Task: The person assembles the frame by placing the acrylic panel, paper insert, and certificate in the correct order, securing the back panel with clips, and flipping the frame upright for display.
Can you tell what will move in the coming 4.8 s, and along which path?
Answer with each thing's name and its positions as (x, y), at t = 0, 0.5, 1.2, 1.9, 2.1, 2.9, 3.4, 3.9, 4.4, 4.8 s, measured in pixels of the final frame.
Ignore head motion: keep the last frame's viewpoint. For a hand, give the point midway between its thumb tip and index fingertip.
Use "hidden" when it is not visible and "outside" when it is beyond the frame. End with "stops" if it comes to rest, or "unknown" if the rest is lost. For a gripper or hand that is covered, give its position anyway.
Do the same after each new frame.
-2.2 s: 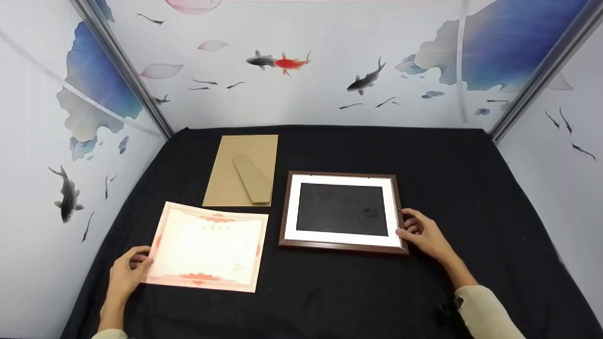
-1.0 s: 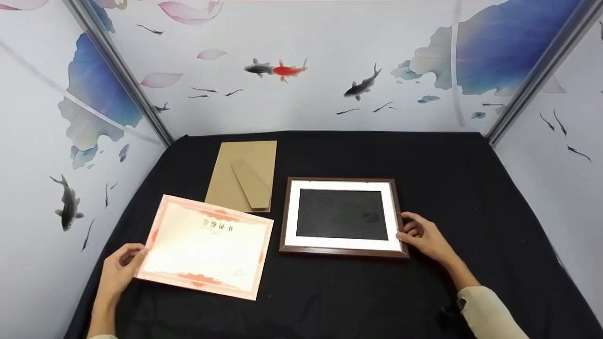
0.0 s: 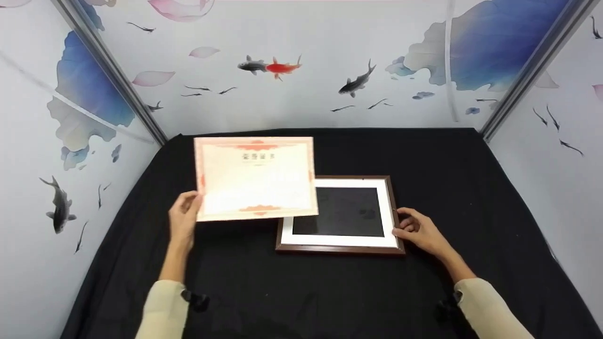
red-bordered certificate: (255, 179) (310, 184) (326, 187) (345, 184) (351, 177) (351, 172) (357, 169) (354, 139) (357, 163) (357, 153)
left hand: (207, 197) (259, 200) (276, 202) (288, 204) (311, 208) (312, 203) (313, 193) (305, 185) (309, 194) (301, 188)
right hand: (398, 222) (399, 222) (385, 196) (402, 188) (407, 184) (408, 182) (424, 169) (415, 180) (388, 177) (402, 171)

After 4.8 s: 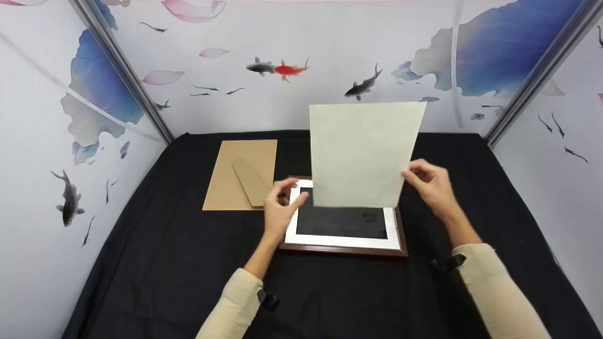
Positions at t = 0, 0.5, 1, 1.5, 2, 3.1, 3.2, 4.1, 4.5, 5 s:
red-bordered certificate: (362, 155) (386, 150) (372, 166) (369, 178) (350, 166) (351, 194) (354, 196) (345, 209) stops
left hand: (306, 188) (292, 157) (321, 146) (320, 166) (299, 172) (294, 204) (295, 206) (296, 213) stops
right hand: (406, 174) (428, 163) (417, 176) (414, 175) (462, 167) (404, 195) (405, 198) (396, 212) stops

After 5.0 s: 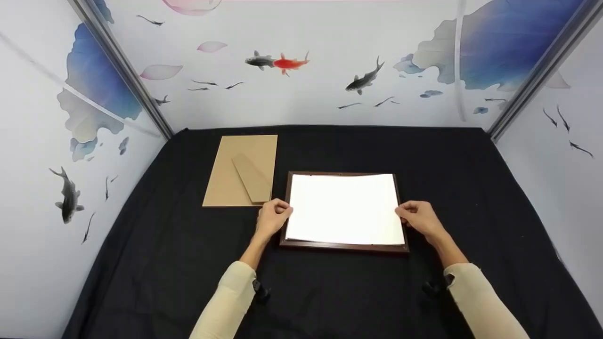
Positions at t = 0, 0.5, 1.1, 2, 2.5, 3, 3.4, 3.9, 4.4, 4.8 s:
brown back panel with stand: (242, 169) (242, 169) (242, 169) (242, 169) (242, 169) (242, 169) (242, 169) (244, 168) (243, 119) (249, 94)
left hand: (296, 209) (293, 210) (292, 214) (261, 196) (257, 195) (258, 197) (258, 198) (258, 197) (252, 178) (262, 166)

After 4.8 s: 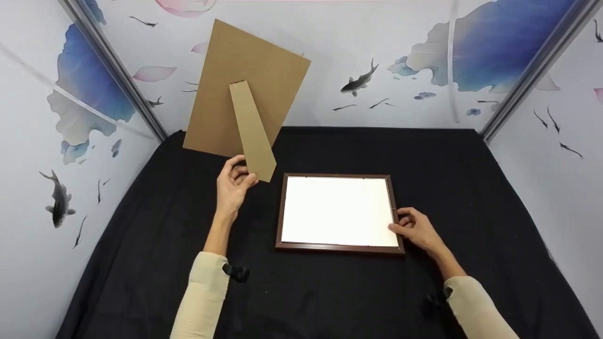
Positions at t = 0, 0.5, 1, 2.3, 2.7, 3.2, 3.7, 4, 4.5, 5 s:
brown back panel with stand: (244, 96) (259, 89) (295, 102) (332, 125) (336, 126) (359, 140) (370, 134) (379, 135) (376, 138) (370, 139)
left hand: (257, 168) (273, 165) (294, 182) (317, 202) (317, 203) (304, 185) (306, 191) (322, 189) stops
right hand: (397, 221) (401, 212) (379, 175) (400, 126) (403, 127) (420, 122) (441, 135) (445, 149) (439, 163) (434, 164)

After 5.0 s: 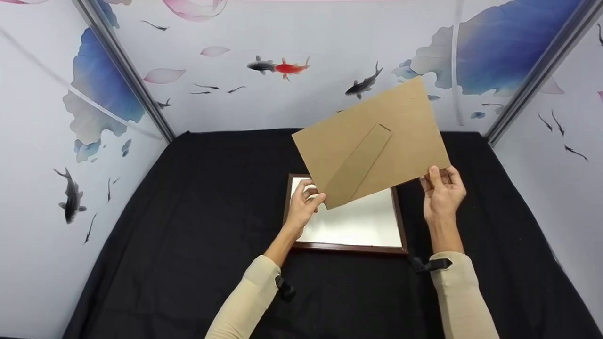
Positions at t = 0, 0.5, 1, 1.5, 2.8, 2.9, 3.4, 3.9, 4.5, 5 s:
brown back panel with stand: (374, 140) (366, 144) (349, 173) (340, 189) (343, 208) stops
left hand: (327, 191) (318, 190) (298, 195) (291, 206) (295, 220) (295, 219) (292, 221) stops
right hand: (437, 165) (427, 174) (410, 202) (398, 218) (399, 233) (400, 233) (404, 230) (401, 233) (402, 231) (386, 226)

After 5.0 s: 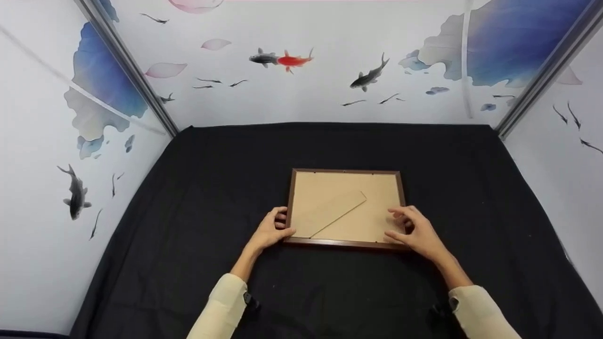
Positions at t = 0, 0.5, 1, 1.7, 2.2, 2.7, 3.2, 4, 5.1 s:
right hand: (391, 223) (378, 229) (377, 227) (374, 228) (374, 228) (400, 226) stops

